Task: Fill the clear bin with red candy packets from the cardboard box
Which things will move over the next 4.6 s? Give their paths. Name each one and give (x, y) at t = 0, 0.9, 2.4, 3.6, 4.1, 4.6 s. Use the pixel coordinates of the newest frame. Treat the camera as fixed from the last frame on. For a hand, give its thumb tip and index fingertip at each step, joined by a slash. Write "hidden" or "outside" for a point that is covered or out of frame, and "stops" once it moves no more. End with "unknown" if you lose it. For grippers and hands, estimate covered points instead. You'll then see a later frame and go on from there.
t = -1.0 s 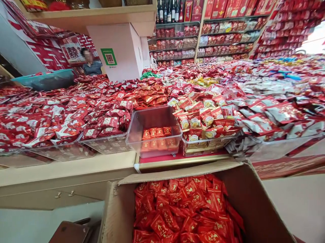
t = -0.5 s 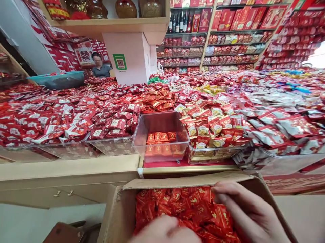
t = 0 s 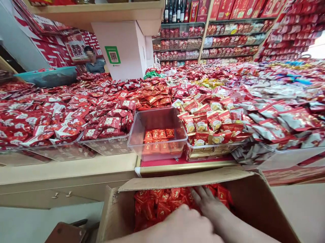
red candy packet: hidden (205, 180) (187, 155) hidden hidden hidden
red candy packet: hidden (184, 168) (166, 158) (184, 174) (183, 176) (171, 160)
right hand: (202, 209)/(190, 190) (199, 203)/(190, 156) (187, 151)/(192, 154) (138, 130)/(140, 131) unknown

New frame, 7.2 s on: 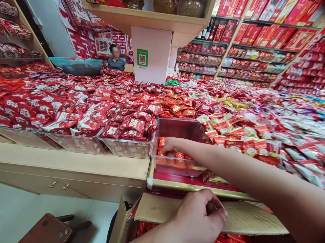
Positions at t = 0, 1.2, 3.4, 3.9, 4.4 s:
left hand: (225, 212)/(225, 215) outside (170, 185)/(170, 186) stops

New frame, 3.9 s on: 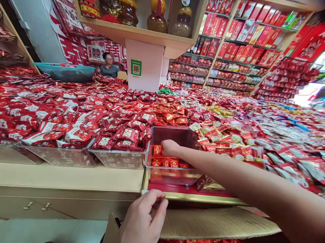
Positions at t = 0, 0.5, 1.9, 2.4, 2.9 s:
small bunch of red candy packets: hidden hidden hidden outside (209, 217)
left hand: (167, 202)/(168, 202) (167, 201)/(167, 202) (170, 200)/(167, 199) (187, 241)/(186, 215) (218, 210)/(205, 186)

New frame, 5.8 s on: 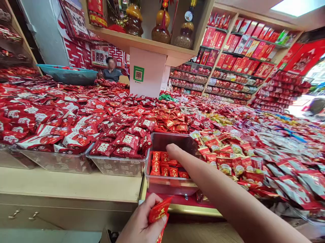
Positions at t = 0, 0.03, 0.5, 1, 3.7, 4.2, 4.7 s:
left hand: (166, 211)/(166, 211) (166, 211)/(166, 209) (168, 207)/(168, 205) unknown

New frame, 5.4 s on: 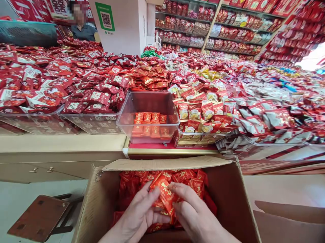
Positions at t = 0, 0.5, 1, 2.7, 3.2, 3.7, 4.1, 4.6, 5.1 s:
red candy packet: (164, 191) (165, 197) (144, 176) hidden hidden hidden hidden hidden hidden
red candy packet: hidden hidden hidden (131, 158) (130, 154) (130, 150) (134, 147) (144, 169) (138, 112)
left hand: (162, 190)/(164, 185) (169, 198)/(166, 185) (152, 173)/(153, 160) (133, 155)/(141, 153) unknown
right hand: (181, 207)/(173, 210) (174, 197)/(174, 195) (167, 180)/(159, 176) (148, 121)/(150, 119) (149, 122)/(150, 119) (142, 112)/(144, 112) (141, 149)/(139, 149) (146, 158)/(145, 157) (138, 108)/(136, 105)

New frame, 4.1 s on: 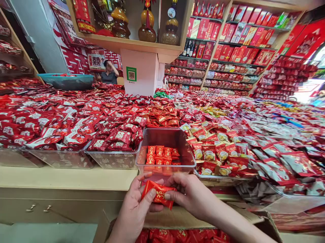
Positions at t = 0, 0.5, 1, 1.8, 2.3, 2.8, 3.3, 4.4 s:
red candy packet: (159, 194) (173, 226) (158, 149) hidden hidden hidden hidden hidden
handful of red candy packets: hidden hidden hidden hidden hidden hidden outside (180, 240)
right hand: (167, 197)/(164, 195) (176, 211)/(170, 207) (157, 146)/(156, 143) (150, 169)/(153, 172) outside unknown

